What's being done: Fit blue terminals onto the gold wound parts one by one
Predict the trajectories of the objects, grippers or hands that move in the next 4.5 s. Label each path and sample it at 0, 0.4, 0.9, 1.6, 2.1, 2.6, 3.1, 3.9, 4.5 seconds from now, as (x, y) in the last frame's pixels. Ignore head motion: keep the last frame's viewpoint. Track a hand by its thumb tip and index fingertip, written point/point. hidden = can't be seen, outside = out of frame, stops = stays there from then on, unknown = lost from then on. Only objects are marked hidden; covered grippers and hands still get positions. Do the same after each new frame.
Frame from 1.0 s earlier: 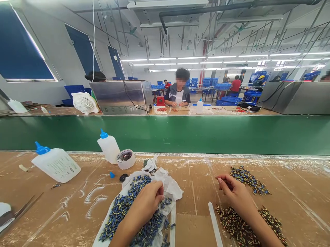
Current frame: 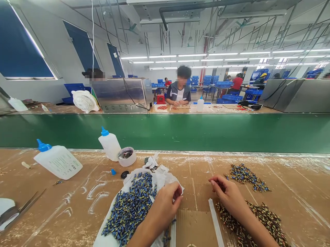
left hand: (180, 197)/(181, 199) (182, 202)/(186, 202) (186, 204)/(189, 208) (189, 206)/(190, 205) (189, 209)/(190, 207) (191, 206)/(191, 205) (192, 211)/(194, 210) (191, 210)/(194, 209) (199, 215)/(199, 214)
right hand: (211, 181)/(209, 185) (209, 183)/(208, 189) (206, 186)/(206, 192) outside/(188, 246) outside/(195, 245) outside outside (194, 236)/(197, 237) (202, 198)/(203, 202)

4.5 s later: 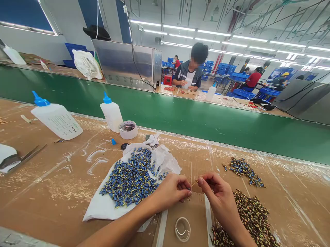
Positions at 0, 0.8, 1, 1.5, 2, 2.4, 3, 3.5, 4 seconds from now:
thin wooden glue pick: (194, 183) (193, 185) (193, 186) (193, 187) (195, 192) (190, 203) (181, 223) stops
small blue terminal: (190, 191) (190, 192) (190, 192) (190, 193) (190, 192) (189, 188) (186, 184) stops
left hand: (193, 195)/(192, 194) (191, 196)/(190, 195) (191, 196)/(190, 195) (191, 195)/(190, 195) (190, 195)/(190, 195) (188, 189)/(188, 189) (187, 184)/(186, 184) stops
right hand: (200, 181)/(199, 185) (196, 184)/(195, 188) (195, 184)/(194, 188) (196, 186)/(195, 190) (202, 193)/(200, 197) (185, 228)/(180, 224) (215, 191)/(212, 190) (215, 186)/(210, 186) (211, 175)/(208, 179)

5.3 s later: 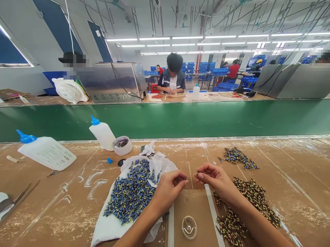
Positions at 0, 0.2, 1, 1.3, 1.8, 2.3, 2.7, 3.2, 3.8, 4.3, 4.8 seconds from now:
gold wound part: (197, 176) (196, 174) (192, 178) (191, 178) (191, 178) (191, 180) (192, 182) (191, 180) (190, 178) (192, 182) (190, 179)
left hand: (186, 181)/(189, 182) (187, 181)/(189, 181) (188, 183)/(189, 188) (188, 184)/(187, 190) (189, 182)/(191, 187) (189, 183)/(189, 189) (189, 185)/(189, 192) (188, 182)/(189, 189) (186, 181)/(187, 192) (187, 187)/(189, 197) (187, 183)/(188, 192)
right hand: (198, 175)/(198, 172) (199, 175)/(196, 172) (195, 179)/(190, 177) (193, 181)/(192, 181) (193, 180)/(193, 181) (193, 182)/(194, 184) (192, 184)/(195, 187) (192, 181)/(194, 184) (192, 178)/(191, 180) (192, 182)/(194, 188) (190, 180)/(191, 185)

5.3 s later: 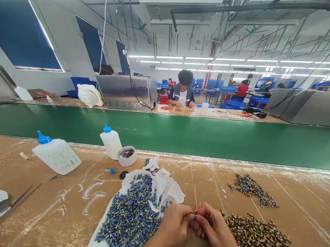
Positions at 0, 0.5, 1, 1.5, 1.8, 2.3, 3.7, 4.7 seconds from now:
small blue terminal: (193, 215) (193, 212) (193, 215) (192, 212) (209, 190) hidden hidden hidden
gold wound part: (195, 213) (195, 211) (195, 213) (194, 211) (212, 189) hidden hidden hidden
left hand: (192, 216)/(194, 231) (191, 214)/(192, 227) (190, 219)/(193, 232) (192, 216)/(194, 230) (187, 204)/(190, 207) (172, 224)/(181, 217) (188, 216)/(188, 215) (198, 226)/(195, 221)
right hand: (197, 213)/(198, 223) (196, 211)/(196, 220) (195, 214)/(196, 224) (195, 211)/(196, 221) (214, 190)/(213, 196) (252, 177)/(249, 173) outside outside

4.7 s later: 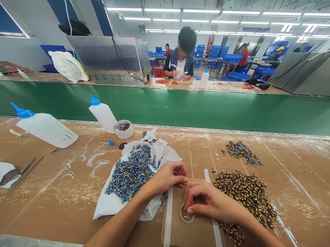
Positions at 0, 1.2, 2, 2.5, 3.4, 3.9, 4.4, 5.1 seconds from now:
thin wooden glue pick: (186, 209) (195, 172) (194, 176) (194, 176) (193, 177) (189, 191) (184, 207) (184, 207)
small blue terminal: (187, 180) (191, 181) (190, 180) (190, 180) (190, 182) (189, 181) (188, 177) (189, 172)
left hand: (189, 181)/(187, 178) (195, 183)/(192, 180) (195, 186)/(191, 182) (194, 185)/(191, 182) (193, 186)/(190, 184) (191, 183)/(189, 182) (190, 179)/(188, 175) (192, 173)/(190, 172)
right hand: (187, 212)/(189, 214) (201, 170)/(201, 169) (197, 174)/(197, 174) (198, 174)/(197, 175) (196, 178)/(195, 181) (192, 197)/(194, 203) (213, 165)/(211, 167) (212, 169)/(209, 172)

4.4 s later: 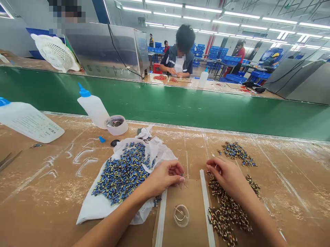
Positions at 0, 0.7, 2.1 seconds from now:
left hand: (186, 181)/(184, 177) (188, 174)/(186, 173) (181, 175)/(183, 180)
right hand: (209, 166)/(207, 168) (208, 170)/(205, 173) (188, 176)/(188, 180)

